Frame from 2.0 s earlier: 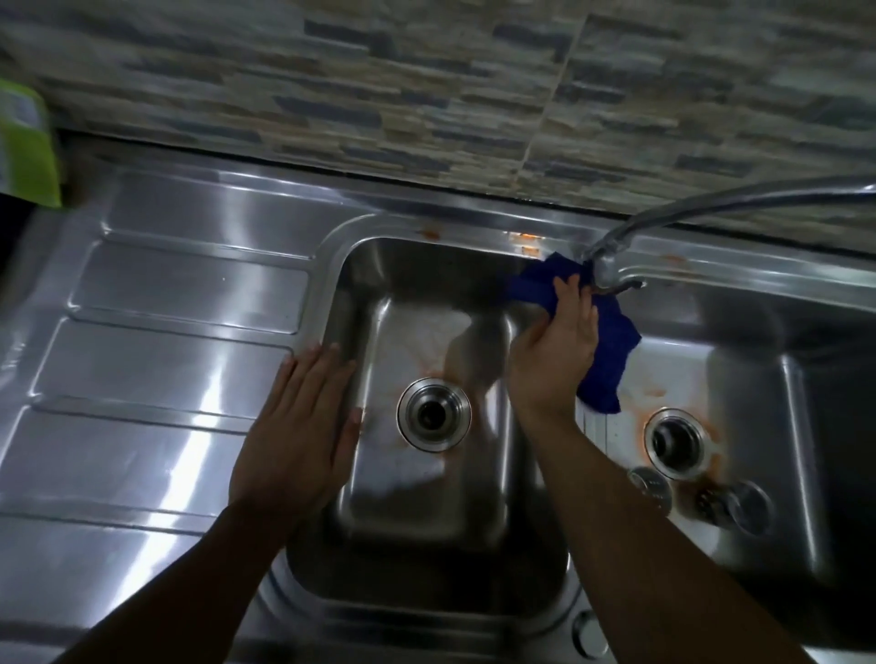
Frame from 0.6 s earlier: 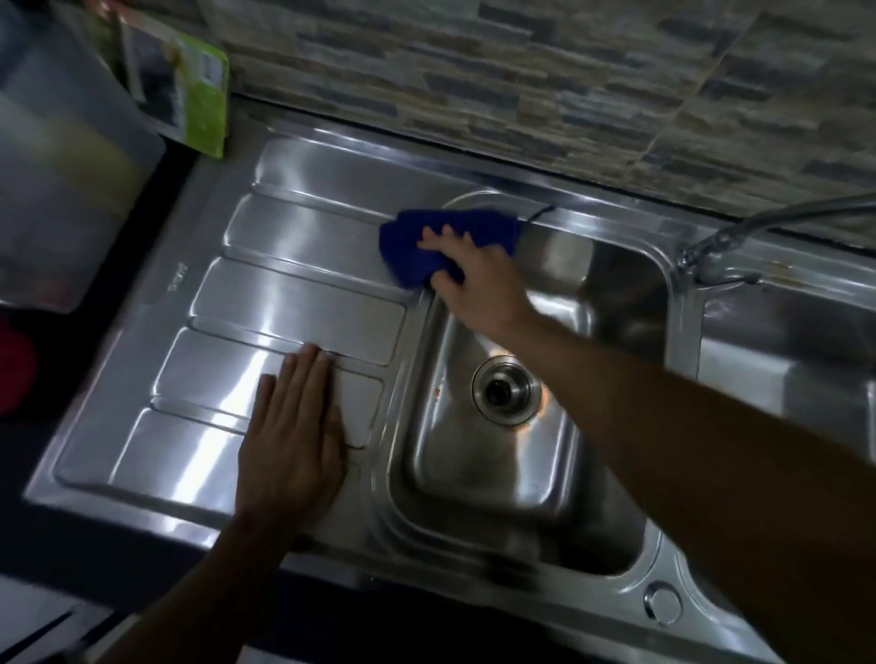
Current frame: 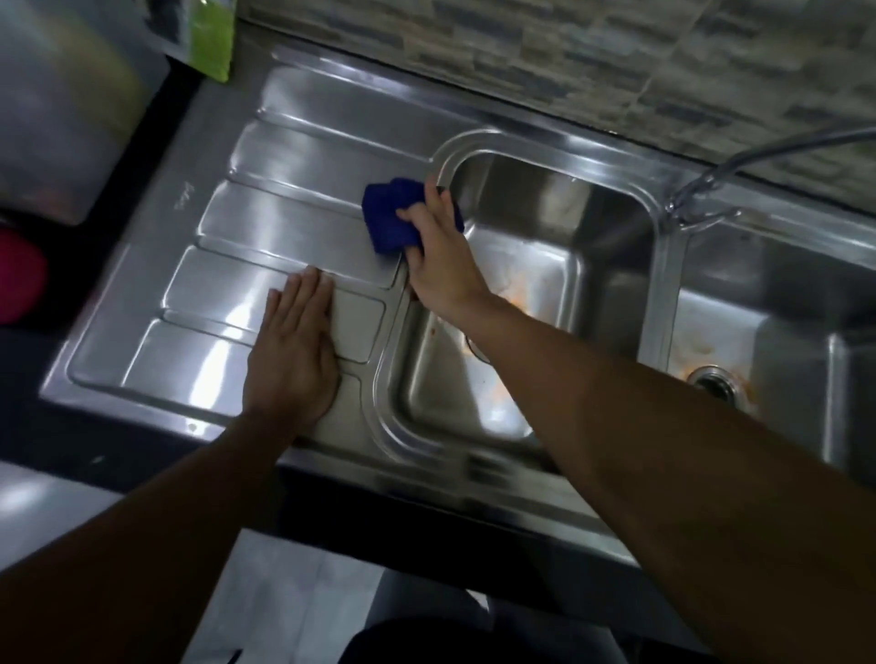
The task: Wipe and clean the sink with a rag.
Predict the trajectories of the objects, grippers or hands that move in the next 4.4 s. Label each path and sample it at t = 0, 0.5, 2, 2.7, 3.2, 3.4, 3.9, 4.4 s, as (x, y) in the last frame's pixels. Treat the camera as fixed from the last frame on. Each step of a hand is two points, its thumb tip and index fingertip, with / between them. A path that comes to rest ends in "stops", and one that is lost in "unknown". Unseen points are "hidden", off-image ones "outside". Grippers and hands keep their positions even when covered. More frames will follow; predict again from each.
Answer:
blue rag: (404, 216) (432, 454) (522, 268) (536, 263) (440, 322) (471, 383) (518, 273) (466, 388)
left hand: (322, 326)/(322, 280) (338, 344)/(343, 296) (425, 220)/(426, 191) (422, 229)/(423, 187) stops
right hand: (412, 247)/(400, 218) (469, 478)/(436, 454) (492, 269)/(511, 245) (501, 269)/(538, 249) (420, 367)/(426, 316) (471, 429)/(459, 377) (490, 292)/(510, 256) (470, 425)/(434, 399)

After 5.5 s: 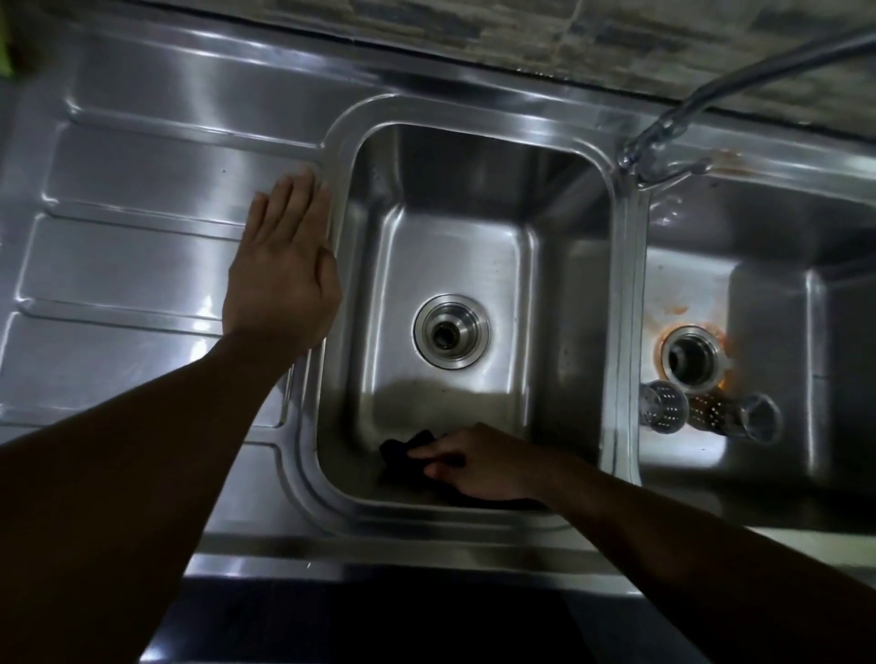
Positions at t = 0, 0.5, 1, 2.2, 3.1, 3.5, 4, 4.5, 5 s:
blue rag: (422, 463) (554, 249) (520, 378) (480, 229) (661, 463) (650, 255) (733, 137) outside (789, 166)
left hand: (322, 240)/(318, 182) (324, 243)/(319, 184) (323, 242)/(320, 183) (324, 242)/(321, 186) (529, 467)/(520, 412) (532, 435)/(528, 387) (659, 296)/(657, 231) (677, 285)/(667, 233) (670, 286)/(665, 236)
right hand: (429, 468)/(408, 450) (550, 290)/(538, 255) (499, 408)/(491, 370) (458, 243)/(443, 213) (665, 511)/(671, 444) (642, 285)/(657, 238) (719, 199)/(743, 124) outside (789, 231)/(766, 173)

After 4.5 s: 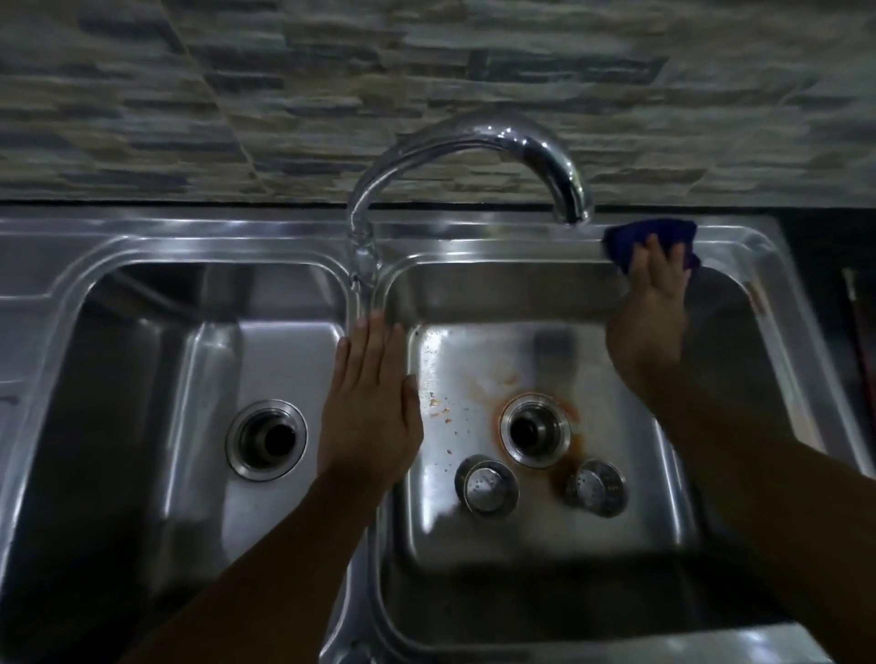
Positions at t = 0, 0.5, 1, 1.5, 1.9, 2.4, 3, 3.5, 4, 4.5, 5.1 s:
blue rag: (650, 246) (512, 246) (760, 275) (754, 275) (800, 433) (627, 586) (619, 385) (489, 359) (555, 345) (498, 350) (611, 336)
left hand: (408, 376)/(393, 326) (400, 379)/(393, 329) (418, 424)/(394, 358) (436, 458)/(400, 390) (431, 462)/(398, 393) (407, 485)/(400, 409) (405, 394)/(401, 347) stops
right hand: (635, 308)/(649, 250) (535, 303)/(497, 255) (743, 320)/(751, 275) (743, 319)/(754, 255) (774, 505)/(801, 419) (614, 619)/(628, 541) (636, 408)/(639, 360) (468, 379)/(477, 338) (547, 372)/(544, 336) (468, 374)/(483, 330) (636, 342)/(657, 328)

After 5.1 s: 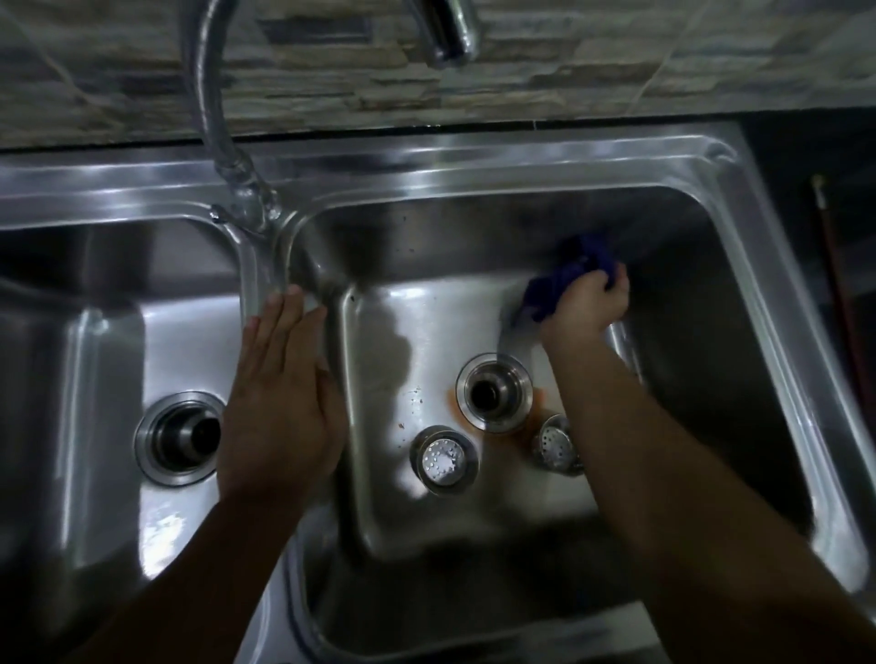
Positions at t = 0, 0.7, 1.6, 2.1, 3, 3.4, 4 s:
blue rag: (568, 278) (592, 222) (527, 244) (412, 293) (633, 397) (624, 403) (615, 394)
metal drain strainer basket: (558, 445) (558, 445) (558, 445) (558, 445) (558, 445) (572, 438) (560, 303)
left hand: (315, 362)/(312, 311) (317, 364)/(316, 307) (310, 360)/(306, 298) (311, 358)/(307, 302) (513, 450)/(513, 376) (574, 474)/(566, 403) (578, 332)/(551, 272)
right hand: (594, 281)/(617, 263) (599, 221)/(640, 229) (519, 284)/(514, 242) (384, 317)/(405, 265) (642, 424)/(614, 379) (598, 448)/(599, 382) (580, 456)/(596, 377)

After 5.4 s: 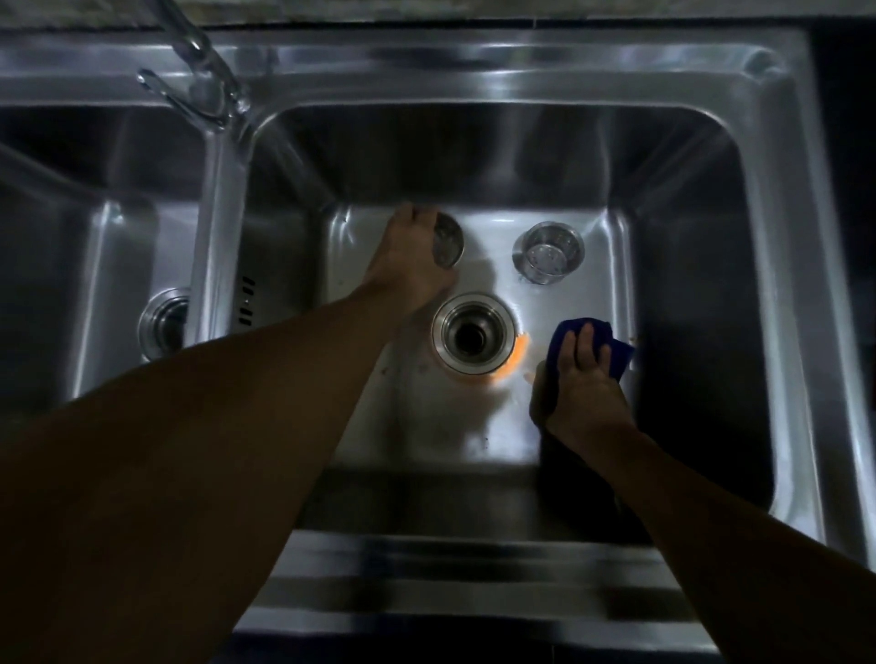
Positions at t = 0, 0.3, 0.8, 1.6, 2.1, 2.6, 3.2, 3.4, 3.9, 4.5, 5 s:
blue rag: (586, 356) (585, 354) (568, 356) (344, 345) (361, 313) (361, 406) (386, 432) (374, 406) (347, 346) (590, 374) (593, 449)
left hand: (457, 274)/(433, 207) (460, 260)/(418, 190) (311, 248)/(305, 201) (253, 271)/(258, 221) (250, 283)/(251, 217) (238, 275)/(242, 212) (235, 275)/(244, 213) unknown
right hand: (552, 377)/(576, 332) (553, 379)/(575, 331) (544, 392)/(561, 332) (339, 388)/(324, 343) (380, 350)/(357, 305) (378, 456)/(339, 422) (402, 430)/(365, 409) unknown

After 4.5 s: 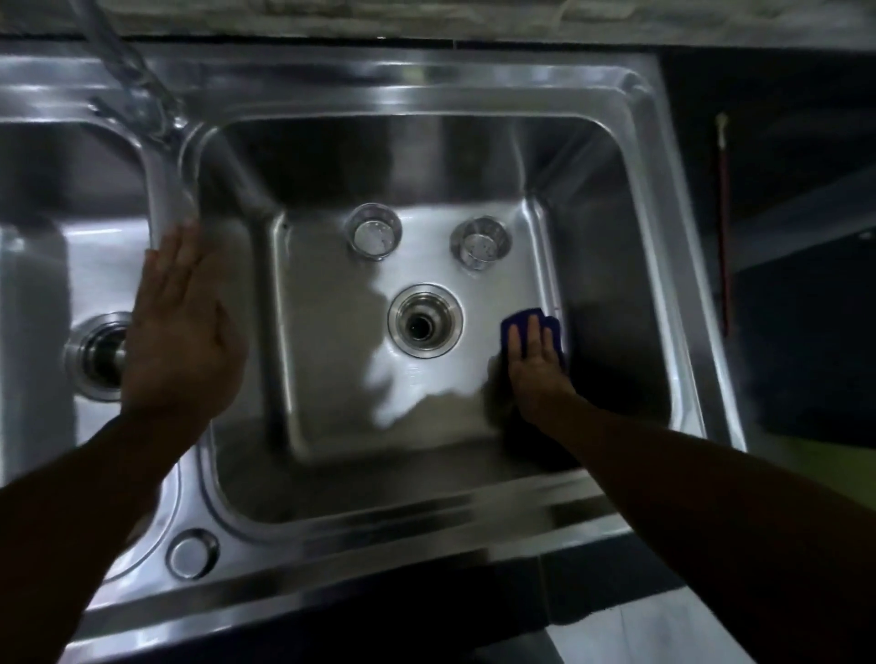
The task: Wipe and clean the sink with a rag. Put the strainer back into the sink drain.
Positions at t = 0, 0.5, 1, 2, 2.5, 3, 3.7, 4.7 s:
blue rag: (531, 342) (541, 404) (356, 467) (813, 496) outside outside outside hidden
left hand: (210, 299)/(210, 238) (217, 300)/(215, 238) (273, 385)/(278, 301) (756, 470)/(717, 422) outside (804, 460)/(810, 393) (655, 397)/(668, 334) (233, 320)/(225, 266)
right hand: (523, 371)/(518, 321) (518, 396)/(520, 373) (342, 453)/(326, 421) (799, 416)/(773, 400) outside (851, 448)/(862, 385) (781, 423)/(790, 351) (465, 253)/(488, 216)

